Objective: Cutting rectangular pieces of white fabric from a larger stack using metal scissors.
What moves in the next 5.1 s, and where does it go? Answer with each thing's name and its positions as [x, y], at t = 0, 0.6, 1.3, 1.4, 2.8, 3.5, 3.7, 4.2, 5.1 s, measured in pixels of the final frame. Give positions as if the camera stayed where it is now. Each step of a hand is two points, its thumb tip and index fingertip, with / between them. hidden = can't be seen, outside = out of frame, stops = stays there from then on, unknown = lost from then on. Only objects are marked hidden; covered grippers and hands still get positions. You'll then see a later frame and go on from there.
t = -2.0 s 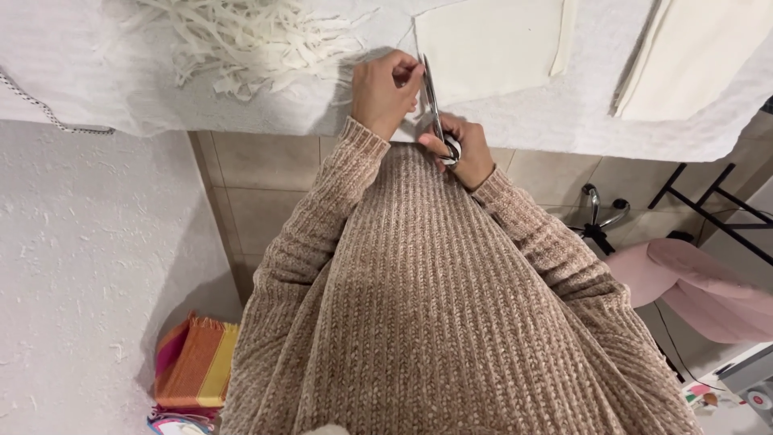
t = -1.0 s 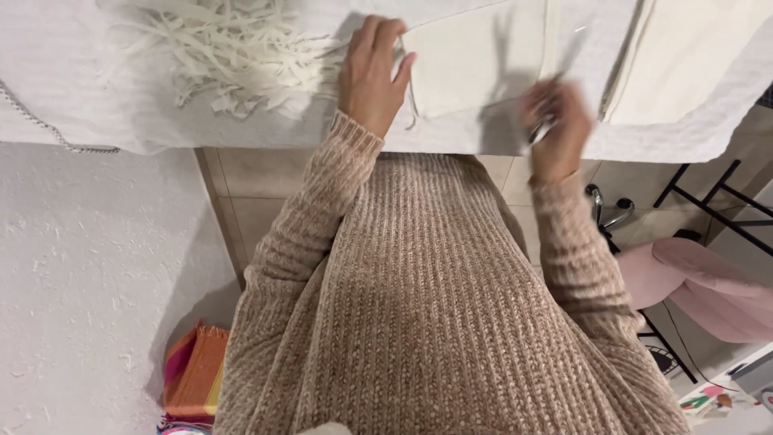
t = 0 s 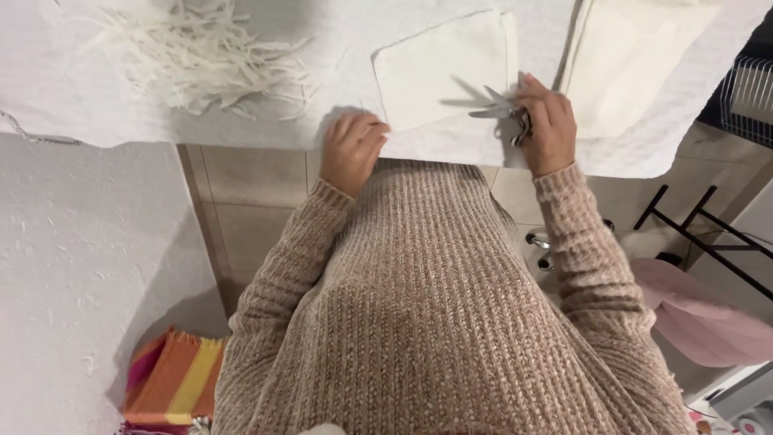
metal scissors: [510, 111] [545, 65] [466, 34] [470, 31] [460, 187] [461, 191] [458, 186] [455, 181] [449, 164]
white fabric rectangle: [444, 70] [444, 70] [451, 91] [448, 89] [447, 88] [453, 93] stops
left hand: [390, 131]/[386, 124] [308, 70]/[307, 52] [417, 74]/[424, 69] [415, 78]/[422, 71] [404, 159]/[408, 143] [430, 143]/[427, 142] [430, 149]/[428, 146] [430, 151]/[428, 148] [430, 157]/[431, 151]
right hand: [518, 100]/[518, 100] [538, 67]/[539, 63] [471, 33]/[460, 29] [474, 34]/[465, 29] [452, 210]/[457, 197] [450, 212]/[455, 201] [446, 208]/[451, 197] [442, 196]/[450, 189] [436, 184]/[445, 179]

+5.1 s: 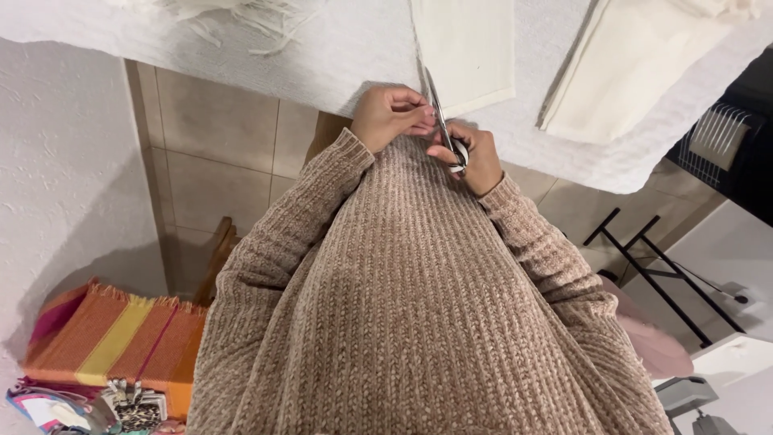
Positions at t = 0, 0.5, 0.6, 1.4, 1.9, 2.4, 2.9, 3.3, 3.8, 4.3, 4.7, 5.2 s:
metal scissors: [443, 126] [443, 121] [443, 120] [440, 112] [441, 97] [438, 81] [436, 66] [436, 52] [437, 40] [423, 46] [542, 37] outside
white fabric rectangle: [466, 46] [465, 48] [465, 46] [466, 40] [467, 34] [469, 37] [469, 34] [468, 29] [471, 24] [453, 19] stops
thin white fabric strip: [428, 101] [429, 99] [429, 98] [429, 87] [430, 80] [431, 70] [429, 67] [427, 64] [429, 58] [404, 22] hidden hidden
left hand: [426, 110]/[428, 105] [426, 116]/[427, 109] [426, 116]/[427, 109] [425, 72]/[426, 70] [428, 76]/[430, 72] [428, 80]/[430, 77] [428, 83]/[430, 79] [426, 81]/[429, 79] [425, 88]/[428, 82] [396, 7]/outside outside [364, 40]/[364, 37]
right hand: [426, 145]/[436, 141] [427, 137]/[437, 136] [427, 136]/[437, 136] [428, 133]/[435, 136] [427, 123]/[434, 124] [427, 108]/[432, 108] [423, 92]/[428, 96] [421, 73]/[433, 82] [424, 59]/[435, 69] [419, 82]/[419, 81] [508, 51]/[516, 57] [534, 24]/outside

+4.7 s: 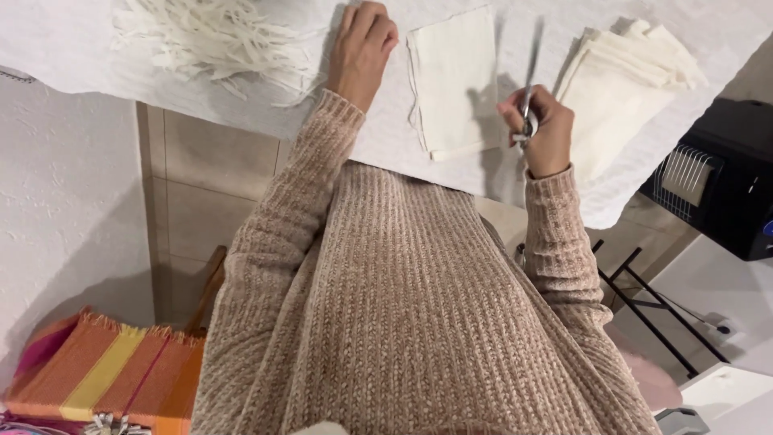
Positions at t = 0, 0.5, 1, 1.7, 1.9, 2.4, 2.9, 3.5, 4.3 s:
metal scissors: [529, 94] [517, 55] [538, 51] stops
white fabric rectangle: [458, 85] [458, 85] [436, 67] outside outside outside outside outside hidden
white fabric rectangle: [610, 109] [610, 109] [610, 109] [610, 109] [610, 109] [610, 109] [600, 110] [585, 116] [419, 51]
left hand: [396, 37]/[395, 36] [373, 89]/[373, 87] [425, 24]/outside outside outside outside outside [506, 155]/[517, 122] [348, 32]/[352, 33]
right hand: [500, 102]/[507, 107] [522, 80]/[529, 41] [454, 110]/[472, 98] outside outside outside [591, 58]/[605, 47] [609, 92]/[630, 88] [469, 82]/[472, 94]

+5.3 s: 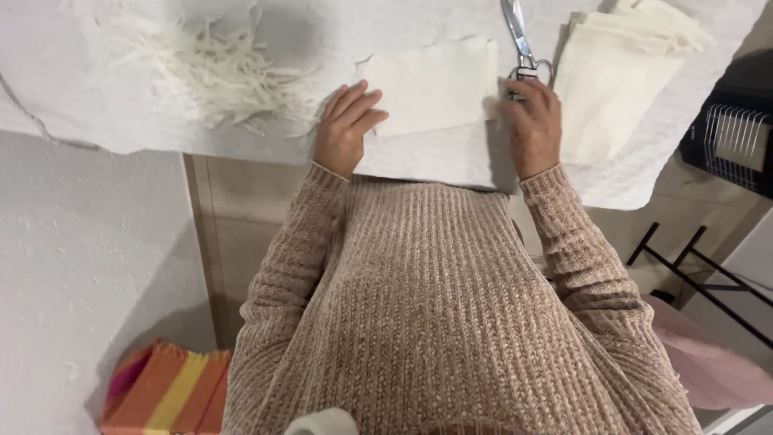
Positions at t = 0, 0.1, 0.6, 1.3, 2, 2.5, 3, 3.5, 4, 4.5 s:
metal scissors: [524, 56] [524, 56] [521, 46] [421, 178] [438, 171] [443, 167] [445, 168] [445, 157] [443, 159] [441, 151]
white fabric rectangle: [429, 88] [423, 97] [423, 97] [423, 97] [478, 87] [490, 88] stops
left hand: [373, 112]/[382, 116] [369, 107]/[378, 103] [350, 117]/[350, 112] [352, 132]/[356, 135] [416, 127]/[413, 124] [426, 134]/[424, 134] [429, 136]/[430, 135] [428, 137]/[428, 135] [424, 119]/[422, 117] [420, 124]/[420, 120]
right hand: [509, 103]/[502, 106] [520, 92]/[516, 83] [532, 57]/[546, 41] [420, 201]/[414, 177] [423, 189]/[429, 176] [425, 184]/[431, 186] [427, 184]/[437, 189] [425, 171]/[435, 180] [423, 176]/[430, 181] [421, 171]/[430, 174]

